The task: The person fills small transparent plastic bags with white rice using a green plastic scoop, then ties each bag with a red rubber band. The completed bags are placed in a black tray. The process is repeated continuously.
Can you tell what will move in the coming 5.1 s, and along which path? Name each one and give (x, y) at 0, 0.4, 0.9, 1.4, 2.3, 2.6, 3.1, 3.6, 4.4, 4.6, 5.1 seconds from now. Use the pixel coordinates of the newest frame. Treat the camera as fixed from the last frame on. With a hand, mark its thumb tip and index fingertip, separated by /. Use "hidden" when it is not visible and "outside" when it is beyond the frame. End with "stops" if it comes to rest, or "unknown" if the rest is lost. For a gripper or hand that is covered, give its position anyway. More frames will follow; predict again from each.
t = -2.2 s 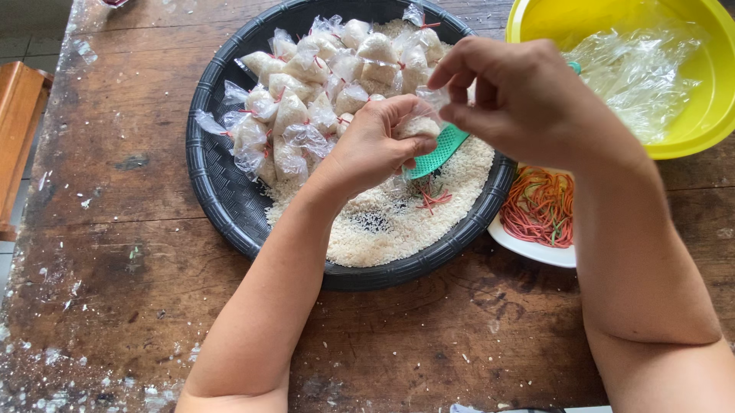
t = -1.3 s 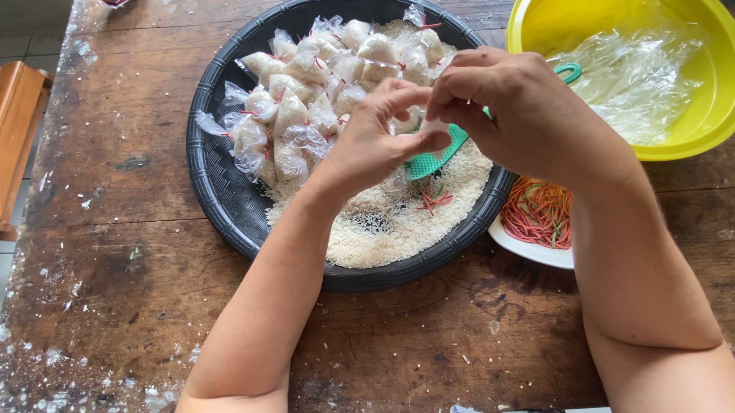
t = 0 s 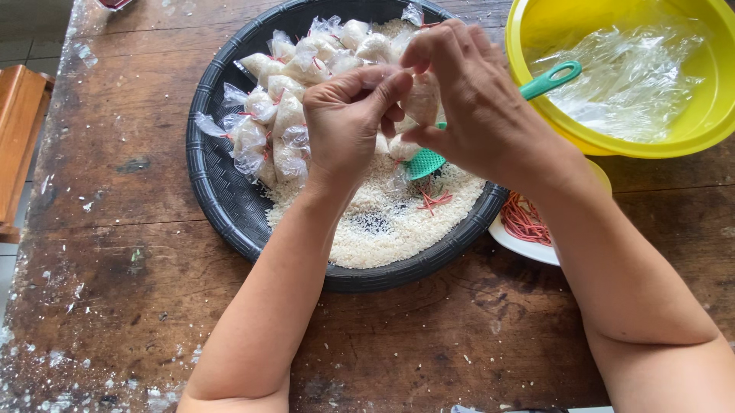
small clear bag of rice: (421, 99) (425, 99) (432, 94) (442, 90) (420, 100) (440, 144) (426, 125) (398, 63) (412, 92) (400, 75) (432, 111)
red rubber band: hidden hidden hidden hidden (438, 146) (453, 115) (420, 110) (385, 104) (379, 98) (378, 97) (420, 72)
left hand: (403, 80)/(405, 77) (402, 79)/(404, 77) (405, 80)/(409, 79) (410, 83)/(415, 79) (403, 81)/(404, 79) (438, 125)/(436, 119) (419, 94)/(422, 101) (353, 61)/(366, 71) (402, 75)/(395, 85) (360, 61)/(372, 72) (398, 88)/(406, 82)
right hand: (406, 127)/(417, 55) (425, 78)/(437, 41) (431, 74)/(435, 46) (441, 57)/(440, 35) (458, 157)/(464, 157) (461, 110)/(469, 107) (441, 103)/(445, 96) (398, 119)/(408, 131) (436, 74)/(444, 81) (381, 119)/(394, 125) (449, 75)/(445, 66)

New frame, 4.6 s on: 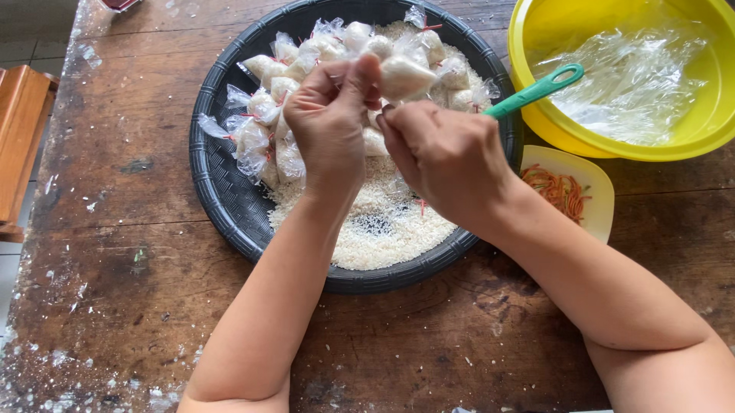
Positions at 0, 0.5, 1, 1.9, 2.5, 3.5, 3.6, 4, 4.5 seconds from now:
small clear bag of rice: (403, 77) (434, 114) (431, 124) (429, 113) (431, 137) (411, 123) stops
red rubber band: (380, 99) (423, 75) (423, 80) (423, 80) (434, 93) (410, 74) (411, 74) (418, 80) (419, 92)
left hand: (363, 63)/(374, 75) (401, 90)/(409, 84) (417, 92)/(422, 87) (425, 99)/(424, 89) (429, 105)/(425, 93) (406, 88)/(407, 77) (407, 90)/(410, 79) (414, 93)/(417, 84) (413, 89)/(415, 80)
right hand: (384, 121)/(396, 127) (452, 77)/(448, 69) (441, 83)/(437, 67) (430, 86)/(432, 69) (439, 97)/(450, 43) (418, 104)/(425, 101) (418, 104)/(424, 104) (420, 103)/(423, 94) (418, 98)/(423, 94)

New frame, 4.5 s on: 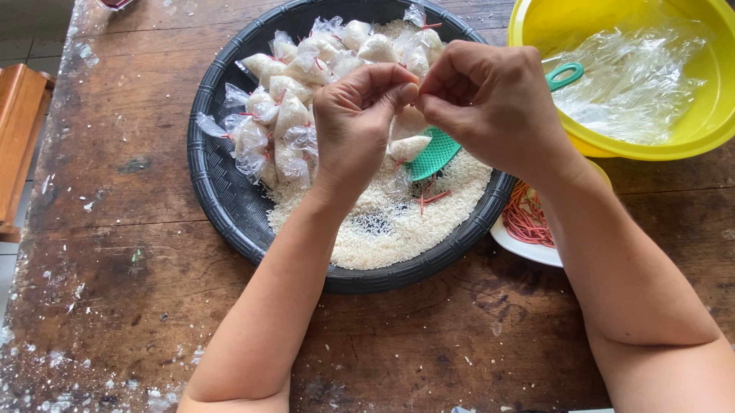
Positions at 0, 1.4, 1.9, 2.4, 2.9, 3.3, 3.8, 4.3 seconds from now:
small clear bag of rice: (408, 120) (412, 110) (394, 92) (390, 84) (386, 76) (381, 68) stops
clear plastic bag: hidden hidden hidden hidden (609, 64) (427, 111) (419, 110) (408, 96)
red rubber band: (418, 92) (415, 100) (405, 80) (392, 72) (377, 62) (364, 54) stops
left hand: (412, 88)/(414, 79) (400, 78)/(410, 74) (335, 48)/(328, 33) (390, 74)/(382, 54) (389, 74)/(384, 53) (418, 87)/(421, 86) (422, 95)/(417, 117) (393, 74)/(395, 96)
right hand: (417, 98)/(422, 93) (422, 109)/(439, 107) (395, 108)/(403, 65) (607, 23)/(617, 12) (628, 19)/(630, 16) (441, 89)/(441, 79) (448, 102)/(415, 63) (495, 142)/(475, 100)

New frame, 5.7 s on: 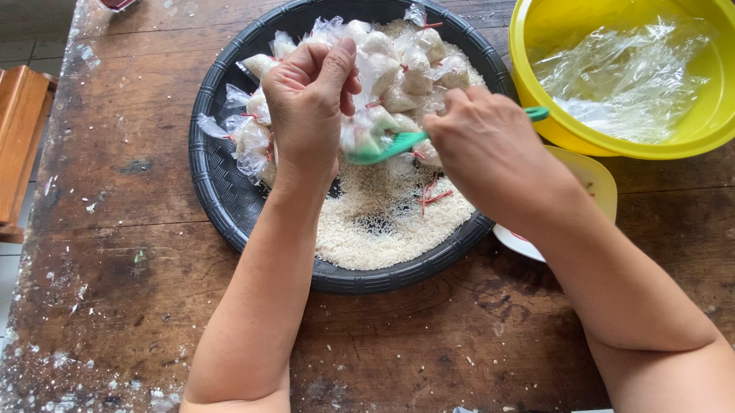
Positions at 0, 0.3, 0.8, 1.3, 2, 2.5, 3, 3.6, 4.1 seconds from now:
clear plastic bag: (367, 80) (365, 81) (365, 80) (389, 108) (405, 116) (401, 120) (402, 119) (404, 133) (404, 142)
green plastic scoop: (396, 145) (397, 163) (390, 135) (480, 74) (464, 52) (438, 206) (372, 224) (483, 119) (468, 93)
left hand: (346, 44)/(352, 71) (342, 42)/(350, 68) (342, 44)/(350, 70) (382, 77)/(379, 106) (395, 98)/(392, 123) (391, 103)/(385, 104) (393, 95)/(394, 102) (404, 107)/(403, 98) (398, 121)/(406, 117)
right hand: (446, 141)/(451, 134) (449, 172)/(449, 155) (426, 140)/(414, 132) (547, 94)/(538, 53) (566, 89)/(551, 41) (505, 186)/(473, 176) (420, 216)/(404, 201) (561, 116)/(543, 91) (544, 104)/(538, 71)

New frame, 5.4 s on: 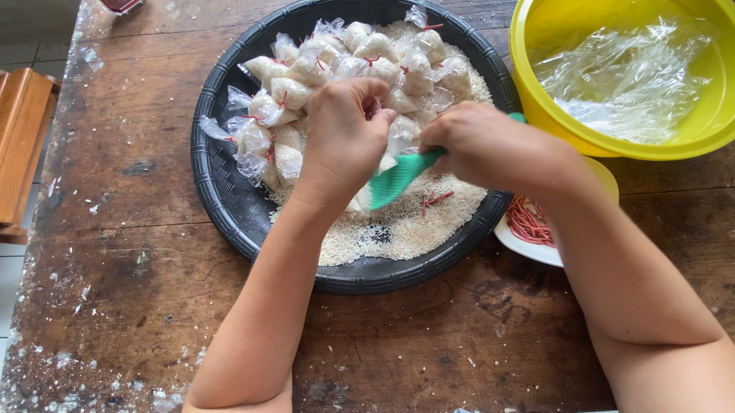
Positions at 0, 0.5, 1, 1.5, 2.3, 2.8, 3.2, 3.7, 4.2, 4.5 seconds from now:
clear plastic bag: (396, 140) (406, 142) (411, 145) (408, 145) (409, 146) (406, 143) (413, 145) (413, 139) (409, 130) (407, 122)
green plastic scoop: (397, 176) (478, 137) (468, 87) (488, 162) (433, 205) (442, 182) (492, 100) (470, 83) (448, 178) (394, 163)
left hand: (392, 114)/(390, 100) (398, 111)/(400, 112) (402, 113)/(402, 115) (402, 112)/(404, 113) (406, 116)/(407, 104) (400, 114)/(402, 101) (412, 113)/(410, 84) (404, 112)/(403, 75) (394, 100)/(386, 52) (387, 88)/(376, 41)
right hand: (438, 166)/(434, 166) (561, 128)/(544, 110) (550, 104)/(550, 73) (561, 146)/(541, 126) (488, 183)/(458, 169) (495, 162)/(474, 144) (585, 101)/(572, 69) (570, 94)/(564, 68) (515, 171)/(508, 171) (438, 159)/(434, 158)

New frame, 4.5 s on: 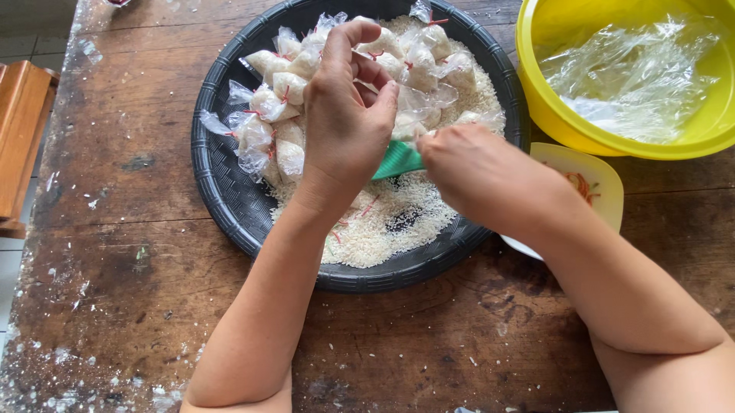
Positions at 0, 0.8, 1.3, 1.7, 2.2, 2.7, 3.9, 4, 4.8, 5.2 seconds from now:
clear plastic bag: (411, 118) (421, 127) (424, 130) (421, 125) (417, 117) (416, 127) (428, 136) stops
green plastic scoop: (396, 159) (503, 113) (483, 74) (477, 153) (396, 163) (478, 137) (474, 115) (480, 122) (469, 170) (458, 162)
left hand: (392, 84)/(380, 35) (407, 96)/(394, 40) (411, 104)/(397, 46) (407, 94)/(390, 38) (401, 90)/(383, 37) (401, 96)/(387, 40) (430, 109)/(413, 56) (431, 110)/(415, 59) (425, 105)/(408, 54) (421, 105)/(405, 55)
right hand: (442, 156)/(437, 156) (601, 120)/(593, 93) (596, 92)/(590, 74) (550, 156)/(540, 129) (424, 159)/(432, 162) (568, 141)/(552, 112) (533, 114)/(522, 94) (546, 115)/(535, 94) (541, 168)/(534, 150) (513, 158)/(508, 145)

